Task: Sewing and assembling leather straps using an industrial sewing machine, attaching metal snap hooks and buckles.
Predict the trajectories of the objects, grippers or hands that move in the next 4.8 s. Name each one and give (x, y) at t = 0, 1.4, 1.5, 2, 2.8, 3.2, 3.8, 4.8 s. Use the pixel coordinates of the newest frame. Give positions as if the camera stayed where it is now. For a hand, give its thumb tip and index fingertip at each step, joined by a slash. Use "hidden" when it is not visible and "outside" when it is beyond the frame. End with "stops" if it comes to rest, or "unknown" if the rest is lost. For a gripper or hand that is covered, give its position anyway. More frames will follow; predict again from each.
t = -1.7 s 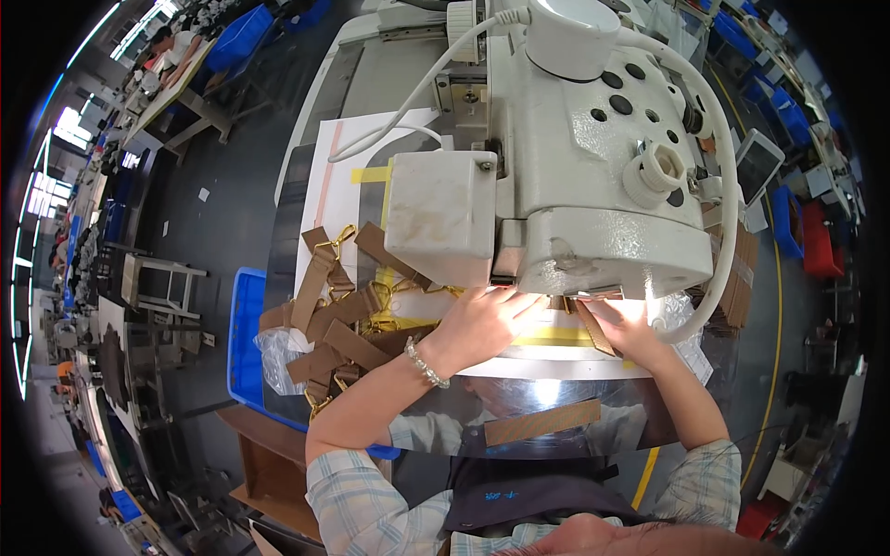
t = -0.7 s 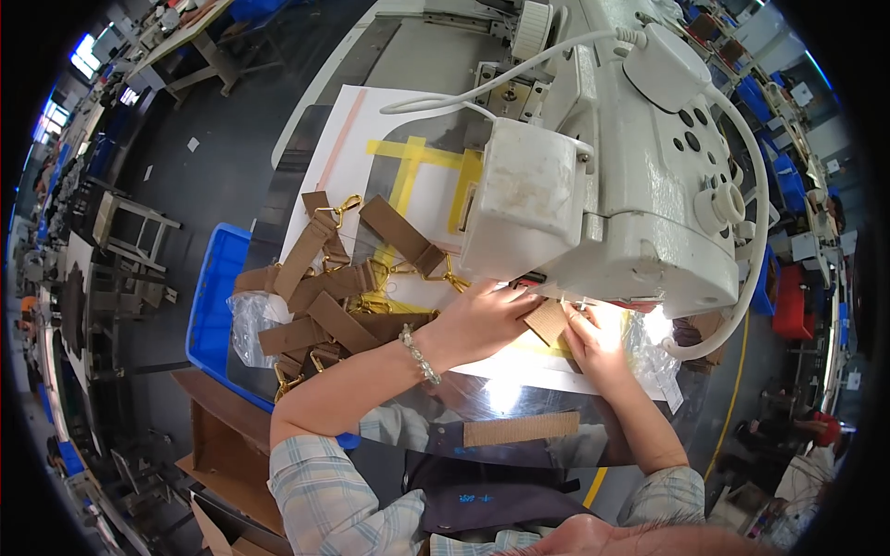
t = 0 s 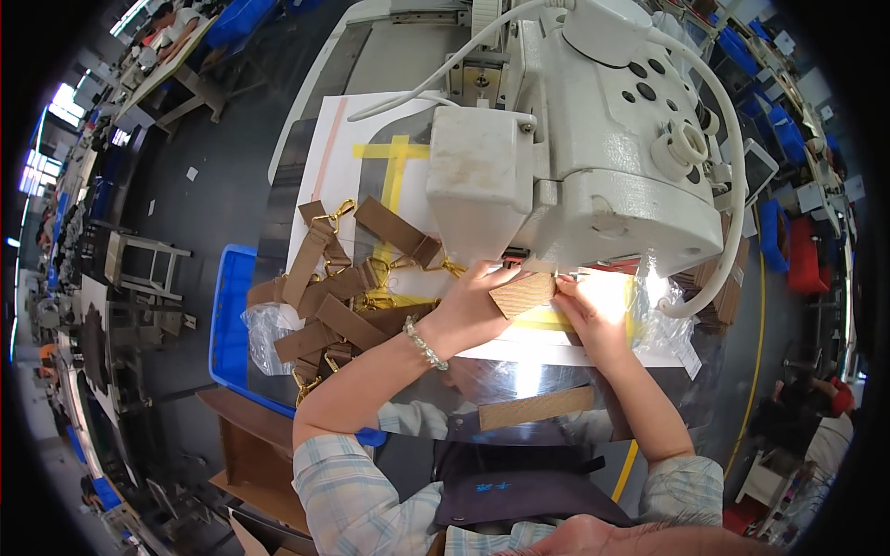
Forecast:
brown strap with gold snap hook: (528, 292) (552, 283) (556, 284) (564, 281) (536, 279) (532, 279) (528, 281) (516, 284)

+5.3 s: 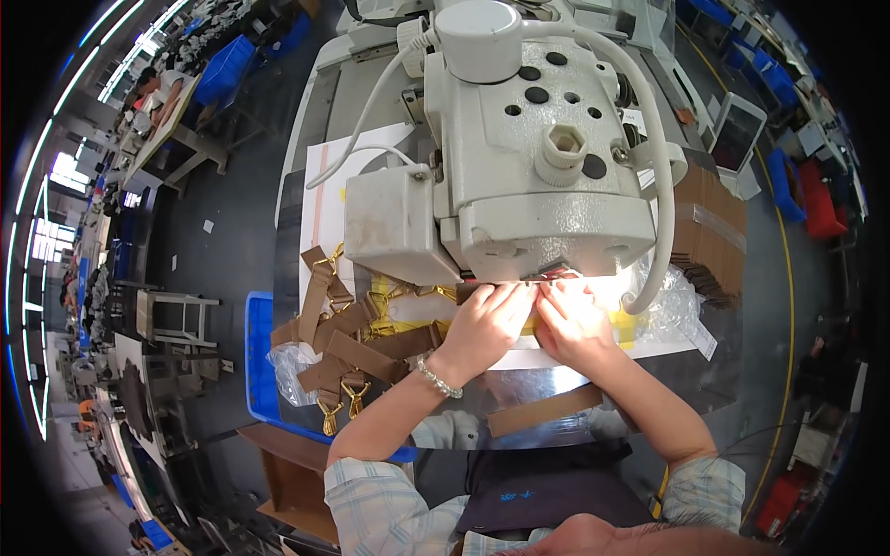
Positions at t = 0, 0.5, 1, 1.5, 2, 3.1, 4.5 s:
left hand: (517, 314)/(531, 287) (509, 321)/(514, 312) (500, 318)/(504, 312) (498, 335)/(506, 326) (504, 334)/(514, 319) (510, 333)/(520, 318) (499, 331)/(507, 313)
right hand: (546, 320)/(539, 292) (550, 316)/(542, 298) (553, 319)/(554, 311) (560, 312)/(542, 285) (576, 318)/(567, 294) (564, 324)/(568, 296) (559, 317)/(547, 297)

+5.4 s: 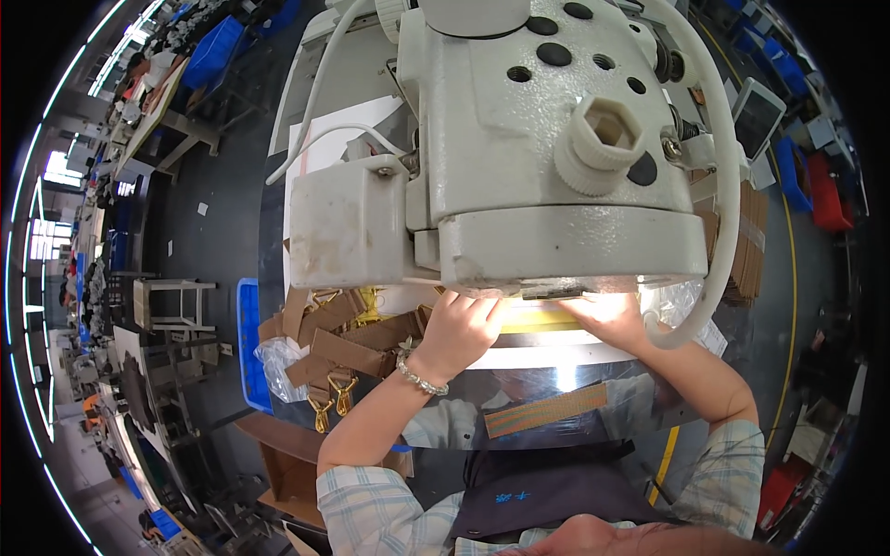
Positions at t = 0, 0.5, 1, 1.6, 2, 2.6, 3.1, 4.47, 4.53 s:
left hand: (492, 313)/(502, 298) (484, 316)/(491, 303) (477, 306)/(490, 291) (475, 304)/(484, 289) (473, 301)/(478, 296) (475, 290)/(482, 270) (474, 304)/(484, 282) (491, 312)/(484, 315) (493, 313)/(485, 315)
right hand: (558, 309)/(557, 291) (558, 319)/(559, 286) (564, 294)/(556, 286) (556, 293)/(551, 287) (559, 277)/(548, 262) (553, 270)/(549, 267) (555, 269)/(545, 254) (548, 293)/(545, 288) (548, 293)/(545, 287)

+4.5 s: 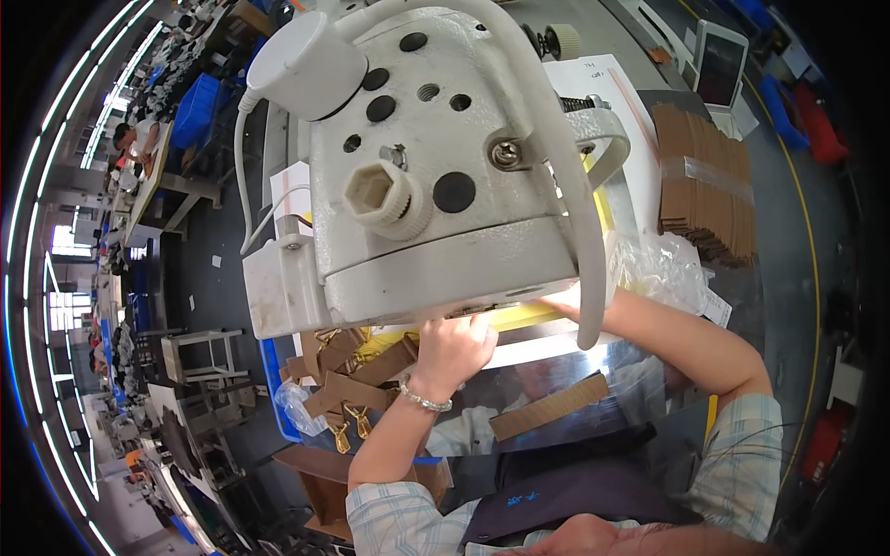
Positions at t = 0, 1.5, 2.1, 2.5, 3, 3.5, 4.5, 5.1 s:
brown strap with gold snap hook: hidden hidden (505, 283) (508, 287) (513, 313) (518, 340) (522, 359) (520, 361)
left hand: (486, 322)/(479, 326) (477, 304)/(472, 290) (492, 311)/(497, 282) (477, 312)/(490, 286) (476, 304)/(482, 287) (480, 351)/(493, 341) (510, 342)/(507, 349) (508, 343)/(505, 351)
right hand: (534, 295)/(529, 290) (521, 261)/(518, 257) (533, 298)/(534, 261) (534, 297)/(528, 269) (534, 282)/(529, 274) (547, 345)/(552, 339) (543, 350)/(533, 354) (542, 349)/(539, 353)

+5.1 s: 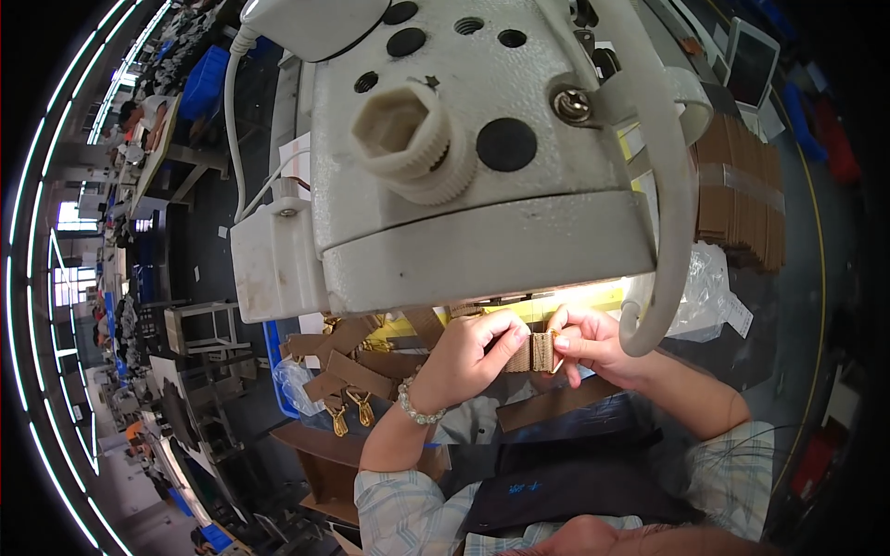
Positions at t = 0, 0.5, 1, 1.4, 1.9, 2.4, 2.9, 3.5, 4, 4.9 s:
brown strap with gold snap hook: (534, 353) (526, 354) (523, 359) (507, 360) (524, 351) (537, 347) stops
left hand: (524, 333)/(520, 341) (532, 370)/(525, 345) (531, 386)/(528, 344) (522, 384)/(525, 334) (527, 381)/(533, 330) (507, 367)/(517, 357) (502, 377)/(512, 378) (519, 360)/(528, 330) (513, 358)/(515, 336) (518, 354)/(514, 338)
right hand: (558, 341)/(555, 345) (560, 343)/(547, 349) (556, 346)/(540, 345) (557, 343)/(543, 342) (554, 340)/(535, 344) (560, 366)/(563, 362) (561, 374)/(566, 373) (558, 377)/(566, 371) (558, 373)/(564, 362) (544, 383)/(565, 367)

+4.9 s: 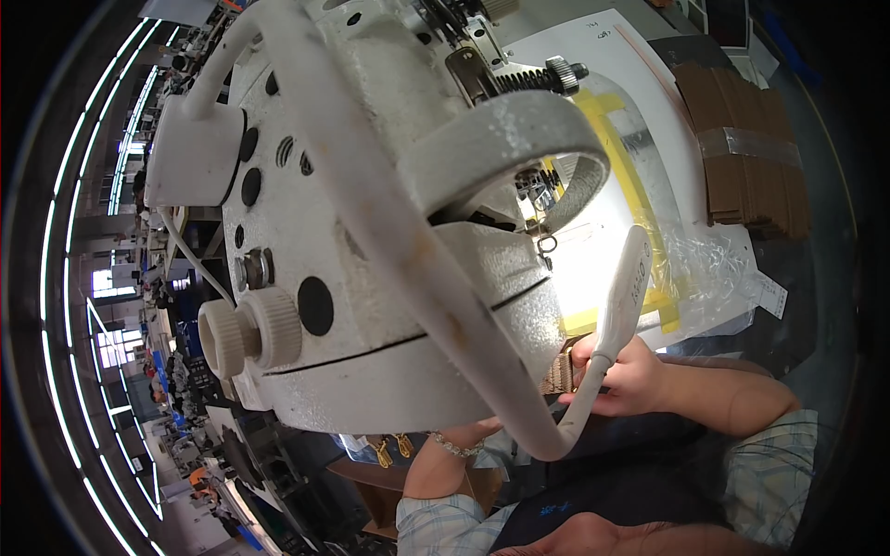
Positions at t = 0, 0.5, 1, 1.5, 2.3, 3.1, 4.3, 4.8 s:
brown strap with gold snap hook: (559, 373) (559, 371) hidden hidden (557, 388) (476, 356) (536, 380) (538, 370)
left hand: (534, 379)/(526, 365) (529, 377)/(521, 363) (539, 378)/(531, 364) (532, 372)/(528, 365) (545, 385)/(546, 366) (537, 377)/(528, 351) (536, 370)/(521, 350) (549, 364)/(512, 342)
right hand: (566, 403)/(584, 386) (569, 402)/(581, 384) (571, 402)/(587, 385) (570, 398)/(586, 381) (574, 417)/(577, 378) (548, 410)/(543, 390) (567, 399)/(571, 367) (579, 368)/(580, 353)

